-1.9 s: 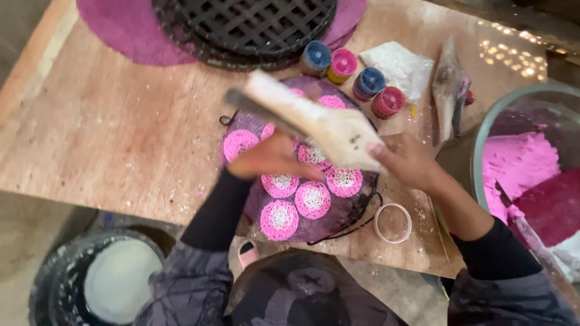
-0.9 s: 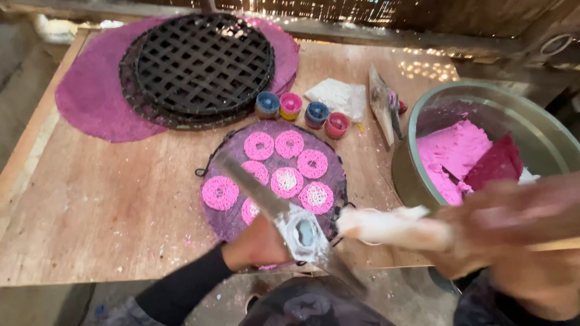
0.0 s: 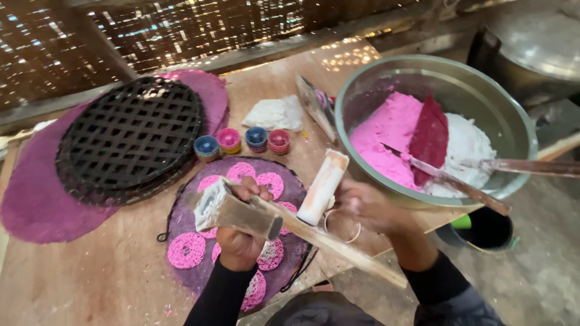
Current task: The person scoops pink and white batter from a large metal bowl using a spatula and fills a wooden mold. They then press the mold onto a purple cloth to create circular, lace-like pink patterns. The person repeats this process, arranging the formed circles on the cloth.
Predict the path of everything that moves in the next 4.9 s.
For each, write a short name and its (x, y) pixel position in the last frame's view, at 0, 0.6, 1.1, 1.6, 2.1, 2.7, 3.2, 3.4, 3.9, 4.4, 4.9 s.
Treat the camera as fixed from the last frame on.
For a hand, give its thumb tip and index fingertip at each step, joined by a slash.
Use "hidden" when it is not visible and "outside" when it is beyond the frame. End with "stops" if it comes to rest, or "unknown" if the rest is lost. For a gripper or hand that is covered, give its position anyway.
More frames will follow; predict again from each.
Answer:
pale wooden press plunger: (310, 226) (281, 235) (304, 231) (270, 244) (275, 225) (274, 206) (263, 178) (261, 178) (271, 170) (319, 122) (352, 112)
mold barrel with dark wooden handles: (222, 208) (172, 249) (204, 240) (169, 268) (177, 243) (211, 231) (192, 203) (198, 204) (210, 202) (297, 181) (386, 149)
wooden-handled spatula with pink stains: (449, 179) (449, 179) (449, 179) (441, 171) (421, 167) (404, 165) stops
wooden-handled spatula with white stains: (521, 167) (521, 167) (521, 167) (521, 167) (521, 167) (544, 162) outside (551, 138) (552, 161) (531, 173) (522, 132)
left hand: (238, 215)/(244, 197) (220, 257)/(213, 234) (251, 248)/(243, 229) (222, 271)/(208, 250) (206, 237)/(208, 220) (201, 217)/(212, 208) (209, 185)/(226, 190) (204, 179)/(214, 181) (212, 172)/(222, 168) (291, 148)/(284, 126) (378, 128)/(381, 116)
right hand: (348, 207)/(322, 185) (461, 118)/(455, 109) (422, 157)/(420, 157) (448, 179)/(450, 177) (404, 161)/(402, 157) (453, 152)/(457, 154) (574, 145)/(571, 150) (524, 146)/(526, 144) (499, 178)/(511, 179) (507, 182)/(504, 177) (499, 147)/(505, 140)

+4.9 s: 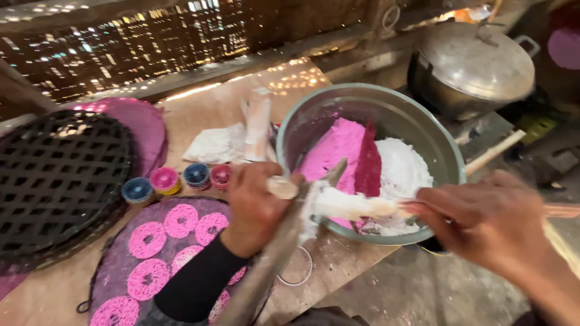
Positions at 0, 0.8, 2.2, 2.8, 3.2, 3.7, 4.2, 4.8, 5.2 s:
pale wooden press plunger: (265, 172) (212, 170) (302, 219) outside (143, 250) (52, 300) (54, 307) (65, 272) (117, 247)
mold barrel with dark wooden handles: (304, 213) (258, 195) (139, 271) outside (124, 294) outside outside (49, 300) (104, 268)
wooden-handled spatula with white stains: (430, 208) (325, 216) (398, 224) hidden hidden hidden hidden hidden hidden
left hand: (295, 187)/(296, 176) (238, 166)/(212, 168) (159, 257)/(155, 252) outside outside outside outside outside outside
right hand: (416, 211)/(421, 202) (334, 218)/(335, 213) (300, 225)/(272, 208) outside/(143, 307) (183, 294)/(186, 294) (123, 262)/(151, 273) (102, 280)/(149, 283) (149, 231)/(166, 234) (166, 226)/(191, 222)

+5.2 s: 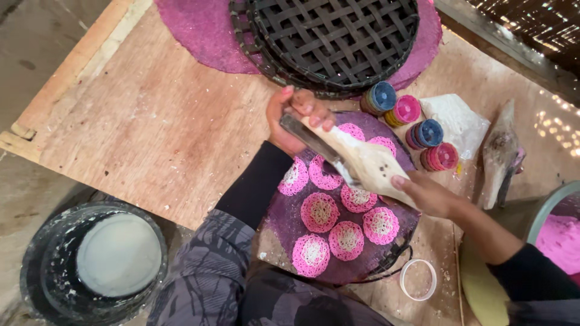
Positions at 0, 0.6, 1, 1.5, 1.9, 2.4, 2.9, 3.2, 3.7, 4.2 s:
pale wooden press plunger: (370, 163) (397, 143) (436, 167) (460, 204) (404, 203) (338, 193) (310, 179) (322, 169) (344, 166) (364, 167)
mold barrel with dark wooden handles: (344, 166) (367, 145) (401, 161) (422, 191) (373, 192) (303, 193) (283, 183) (296, 173) (321, 168) (336, 165)
round woven tray with purple cloth: (344, 199) (344, 199) (341, 206) (329, 210) (328, 231) (319, 227) stops
left hand: (287, 84)/(300, 112) (306, 49)/(328, 84) (327, 99)/(322, 95) (289, 144)/(276, 147) (267, 188)/(248, 165) (220, 100)/(263, 131) (222, 105)/(236, 127) (226, 84)/(242, 114) (270, 84)/(277, 109) (280, 72)/(295, 108)
right hand: (395, 176)/(393, 182) (423, 166)/(414, 161) (439, 220)/(435, 192) (451, 265)/(440, 230) (400, 261)/(400, 233) (367, 209)/(353, 217) (337, 189)/(340, 213) (353, 185)/(355, 182) (368, 181)/(371, 197) (388, 184)/(387, 179)

